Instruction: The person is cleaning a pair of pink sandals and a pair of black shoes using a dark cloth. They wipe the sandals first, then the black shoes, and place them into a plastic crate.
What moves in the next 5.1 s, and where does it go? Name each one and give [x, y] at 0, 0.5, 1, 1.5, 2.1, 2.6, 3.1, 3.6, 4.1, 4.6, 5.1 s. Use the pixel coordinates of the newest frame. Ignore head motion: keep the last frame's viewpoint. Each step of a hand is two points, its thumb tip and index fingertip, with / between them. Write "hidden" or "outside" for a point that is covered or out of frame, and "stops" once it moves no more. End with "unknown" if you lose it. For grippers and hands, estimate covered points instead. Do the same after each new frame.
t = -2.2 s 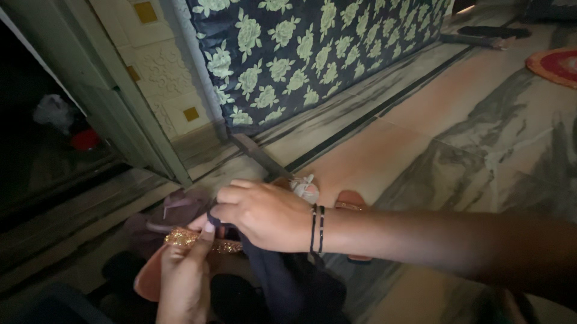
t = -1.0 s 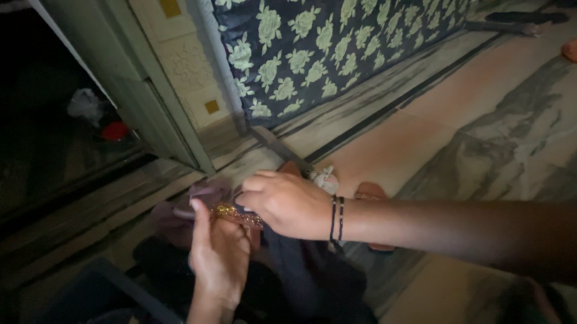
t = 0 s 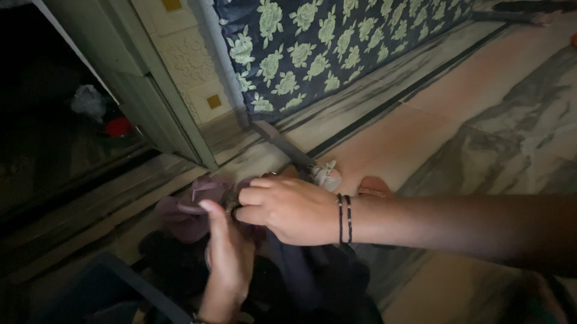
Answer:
pink sandal with gold strap: [251, 221] [247, 198] [253, 196] [253, 193] [241, 193] [238, 196] [249, 197] [259, 224] [261, 229] [255, 226] [250, 222]
dark cloth: [307, 268] [312, 275] [316, 274] [314, 278] [303, 272] [303, 277] [303, 275] [300, 260] [315, 257] [318, 260] [314, 257]
left hand: [202, 203]/[251, 186] [161, 208]/[233, 177] [178, 202]/[248, 181] [168, 207]/[240, 184] [146, 214]/[226, 179] [160, 215]/[213, 184] [244, 213]/[249, 200] [256, 210]/[265, 222] [242, 207]/[257, 196] [224, 202]/[238, 182] [229, 202]/[236, 180]
right hand: [263, 223]/[247, 218] [279, 228]/[259, 223] [274, 224]/[253, 215] [278, 235]/[260, 224] [273, 239]/[252, 227] [259, 243]/[253, 233] [270, 245]/[271, 235] [281, 220]/[272, 214] [262, 201]/[252, 192] [259, 203]/[245, 195] [259, 197]/[245, 191]

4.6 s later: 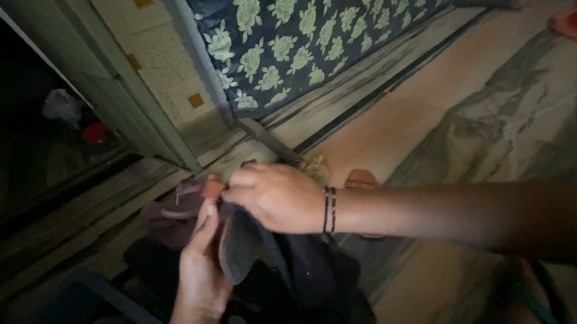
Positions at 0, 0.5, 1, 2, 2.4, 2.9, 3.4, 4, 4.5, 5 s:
pink sandal with gold strap: [240, 229] [235, 225] [241, 223] [241, 203] [244, 205] [237, 208] [238, 205] [239, 201] [238, 197] [234, 199]
dark cloth: [305, 261] [300, 258] [296, 259] [296, 254] [298, 256] [296, 257] [297, 253] [299, 247] [304, 247] [309, 248]
left hand: [205, 207]/[221, 185] [211, 207]/[218, 182] [235, 206]/[237, 185] [255, 215]/[255, 186] [256, 215]/[256, 199] [250, 217]/[246, 187] [243, 219]/[245, 183] [261, 231]/[256, 221] [261, 232]/[256, 209] [261, 233]/[253, 201]
right hand: [242, 206]/[227, 199] [240, 200]/[225, 195] [246, 195]/[230, 191] [252, 192]/[236, 188] [257, 192]/[238, 188] [251, 195]/[234, 189] [254, 191]/[230, 188] [260, 188]/[240, 186] [250, 190]/[238, 183] [254, 193]/[239, 189]

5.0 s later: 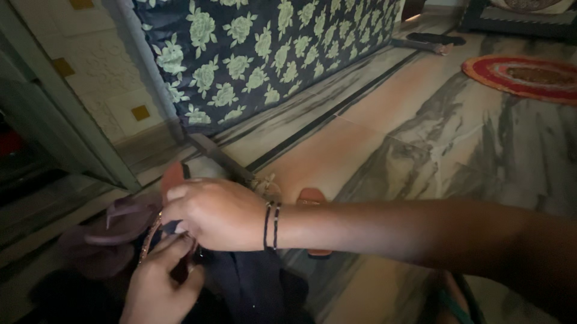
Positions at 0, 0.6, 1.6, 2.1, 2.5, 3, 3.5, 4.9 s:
pink sandal with gold strap: [169, 229] [169, 234] [195, 225] [205, 225] [189, 208] [185, 204] [255, 209] [293, 221]
dark cloth: [245, 281] [244, 280] [262, 250] [263, 251] [250, 242] [234, 252] [278, 255] [316, 238]
left hand: [197, 266]/[191, 231] [206, 271]/[205, 237] [213, 283]/[240, 236] [215, 274]/[234, 238] [193, 259]/[185, 229] [196, 255]/[193, 226] [244, 214]/[252, 212] [276, 211]/[283, 210]
right hand: [187, 225]/[170, 220] [188, 225]/[175, 222] [222, 170]/[217, 164] [237, 173]/[234, 169] [233, 147]/[226, 143] [217, 185]/[212, 180] [281, 207]/[270, 190] [294, 251]/[289, 251]

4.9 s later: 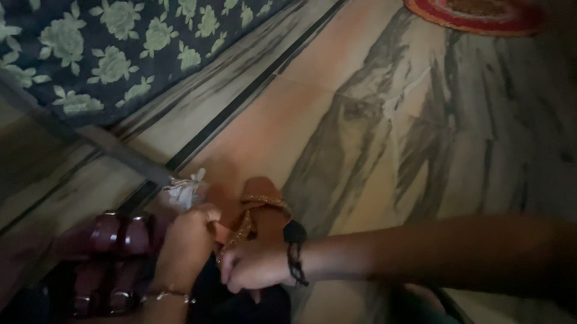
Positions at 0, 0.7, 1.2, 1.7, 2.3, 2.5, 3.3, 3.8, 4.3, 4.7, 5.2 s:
pink sandal with gold strap: [230, 238] [219, 225] [216, 226] [203, 225] [172, 233] [162, 234] [157, 229] [108, 273] outside outside hidden
pink sandal with gold strap: [267, 221] [261, 215] [262, 215] [248, 209] [236, 204] [230, 208] [219, 200] [183, 230] [119, 285] outside outside
left hand: [207, 228]/[217, 223] [217, 230]/[203, 220] [241, 232]/[220, 213] [215, 234]/[202, 205] [174, 231]/[158, 209] [162, 227]/[144, 201] [144, 217]/[136, 195] [91, 254]/[80, 231] outside outside unknown
right hand: [233, 286]/[228, 283] [243, 231]/[251, 204] [242, 214]/[242, 201] [226, 202]/[215, 199] [190, 199]/[194, 194] [185, 189]/[188, 178] [186, 181]/[154, 164] [153, 205]/[98, 198] [69, 256]/outside outside outside

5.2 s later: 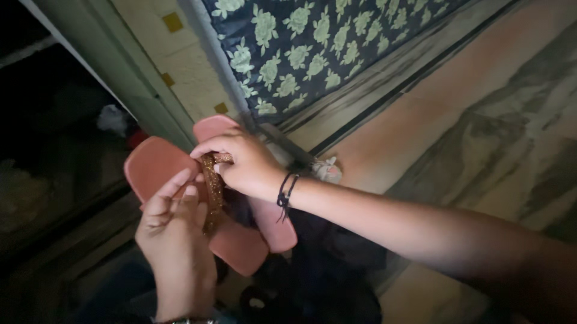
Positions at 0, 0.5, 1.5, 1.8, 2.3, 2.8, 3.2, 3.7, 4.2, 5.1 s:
pink sandal with gold strap: [196, 205] [141, 246] outside outside outside outside outside outside outside outside
pink sandal with gold strap: [250, 184] [209, 211] [133, 274] [116, 290] [126, 307] outside outside outside outside outside
left hand: [188, 190]/[185, 173] [129, 228]/[123, 212] [4, 318]/outside outside outside outside outside outside outside outside
right hand: [223, 163]/[197, 154] [172, 191]/[141, 186] [78, 263]/[32, 261] [61, 282]/[11, 282] [73, 296]/[39, 294] [99, 322]/[71, 318] outside outside outside outside/[126, 323]

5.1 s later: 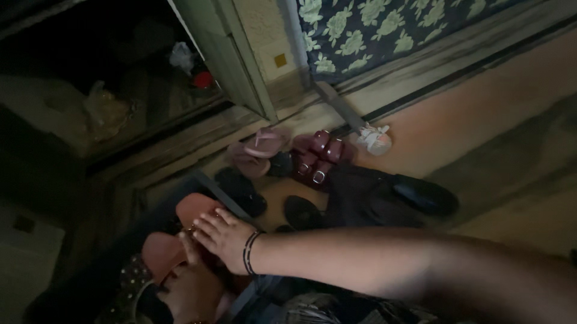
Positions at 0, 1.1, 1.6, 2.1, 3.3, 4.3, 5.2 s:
left hand: [221, 265]/[181, 242] [274, 193]/[263, 156] [343, 181]/[322, 147] [351, 193]/[330, 163] [418, 103]/[387, 23] [441, 101]/[438, 70] [439, 104]/[442, 57]
right hand: [223, 255]/[196, 229] [293, 174]/[264, 139] [348, 183]/[332, 143] [356, 191]/[341, 154] [409, 100]/[370, 40] [434, 107]/[423, 54] [435, 96]/[430, 45]

